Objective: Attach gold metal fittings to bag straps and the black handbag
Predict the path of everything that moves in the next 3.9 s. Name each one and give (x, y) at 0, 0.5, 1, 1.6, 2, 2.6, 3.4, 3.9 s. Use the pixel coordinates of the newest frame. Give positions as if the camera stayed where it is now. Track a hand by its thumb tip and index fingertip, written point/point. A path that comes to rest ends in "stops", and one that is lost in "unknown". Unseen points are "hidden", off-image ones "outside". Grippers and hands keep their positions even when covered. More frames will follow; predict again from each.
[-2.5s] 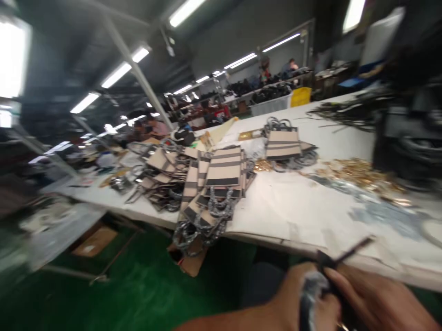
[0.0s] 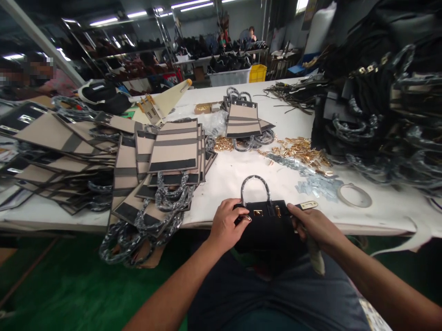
black handbag panel with beige lining and gold clasp: (266, 228) (262, 226) (262, 226) (262, 220) stops
tape-wrapped hand tool: (315, 255) (301, 289) (297, 221) (265, 179) (258, 179) (249, 188) stops
right hand: (287, 203)/(294, 227) (292, 266)/(284, 263) (294, 232)/(294, 210) (265, 166)/(271, 162) (256, 163)/(260, 163) (244, 162)/(251, 173) (238, 164)/(249, 175) (239, 164)/(250, 175)

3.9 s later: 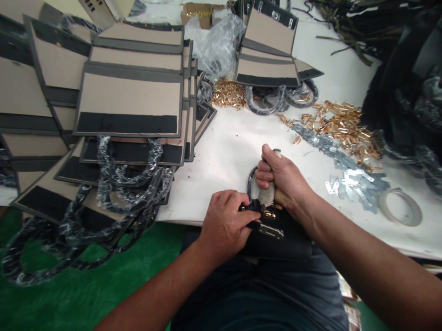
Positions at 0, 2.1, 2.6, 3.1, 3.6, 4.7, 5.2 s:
black handbag panel with beige lining and gold clasp: (278, 239) hidden hidden outside (349, 284) (373, 309) (377, 304)
tape-wrapped hand tool: (267, 188) hidden hidden hidden (297, 193) (366, 261) (328, 277)

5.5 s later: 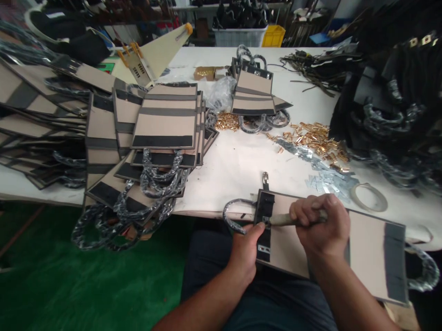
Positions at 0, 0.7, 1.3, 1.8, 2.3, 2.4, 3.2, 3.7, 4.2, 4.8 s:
black handbag panel with beige lining and gold clasp: (331, 250) (327, 246) (321, 246) (323, 249) (332, 257) (336, 259) (328, 240) (333, 248) (324, 240) (320, 242)
tape-wrapped hand tool: (290, 219) (270, 220) (267, 217) (258, 228) hidden hidden hidden hidden (321, 226) hidden
left hand: (267, 223)/(268, 228) (266, 224)/(268, 231) (264, 224)/(267, 228) (262, 228)/(265, 235) (264, 229)/(268, 231) (266, 229)/(268, 231) (269, 223)/(271, 198) (264, 219)/(270, 198) (259, 210)/(267, 194) (258, 211)/(265, 195)
right hand: (331, 196)/(323, 212) (284, 201)/(289, 224) (253, 210)/(265, 230) (270, 209)/(278, 233) (281, 207)/(289, 219) (279, 207)/(282, 208) (277, 204)/(268, 205) (276, 206)/(271, 208) (275, 205)/(270, 204) (281, 201)/(278, 204)

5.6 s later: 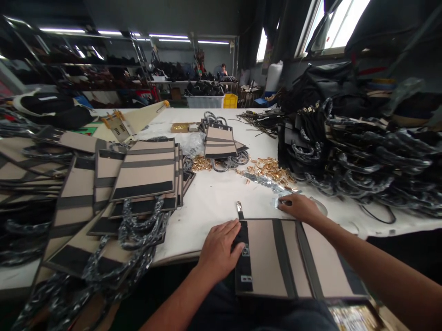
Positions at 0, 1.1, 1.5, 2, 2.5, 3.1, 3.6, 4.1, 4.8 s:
black handbag panel with beige lining and gold clasp: (294, 257) (294, 266) (293, 265) (292, 270) (265, 254) (300, 262) (300, 258) (296, 249) (292, 255)
tape-wrapped hand tool: hidden hidden hidden hidden hidden hidden (269, 214) (266, 214) (249, 218)
small silver backing plate: (278, 202) (241, 222) (241, 224) hidden hidden hidden (247, 227) stops
left hand: (240, 244)/(243, 225) (242, 246)/(241, 224) (242, 247)/(241, 223) (245, 253)/(242, 227) (240, 234)/(235, 238) (243, 227)/(239, 232) stops
right hand: (280, 204)/(279, 201) (244, 226)/(242, 229) (245, 227)/(242, 229) (246, 230)/(247, 232) unknown

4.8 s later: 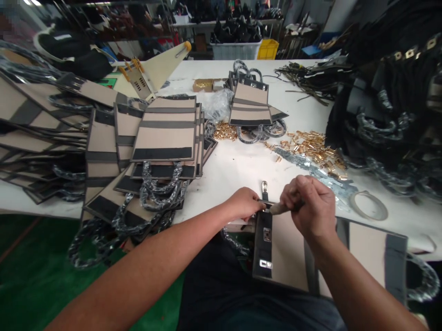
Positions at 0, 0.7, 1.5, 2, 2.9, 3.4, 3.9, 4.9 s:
black handbag panel with beige lining and gold clasp: (328, 257) (329, 257) (328, 255) (329, 258) (331, 259) (327, 257) (317, 262) (288, 278)
tape-wrapped hand tool: (283, 208) (266, 207) (270, 210) (270, 204) (280, 202) (276, 212) hidden hidden
left hand: (264, 209)/(258, 212) (265, 209)/(256, 214) (264, 206)/(256, 212) (264, 205)/(258, 212) (265, 205)/(258, 211) (266, 204)/(260, 212) (291, 232)/(280, 238) outside/(229, 254)
right hand: (298, 181)/(300, 202) (274, 184)/(281, 208) (286, 190)/(291, 213) (282, 185)/(288, 209) (290, 181)/(294, 202) (282, 190)/(289, 215) (319, 234)/(309, 227) unknown

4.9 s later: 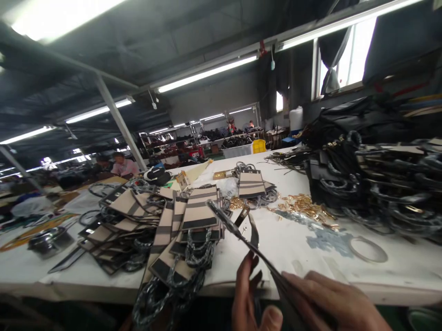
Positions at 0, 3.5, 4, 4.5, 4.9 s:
black handbag panel with beige lining and gold clasp: (290, 292) (257, 182) stops
tape-wrapped hand tool: hidden (319, 224) (337, 282) (358, 310) (374, 330)
beige and black bag panel with wrapped handle: (201, 208) (283, 231) (260, 289) (265, 314) (264, 309)

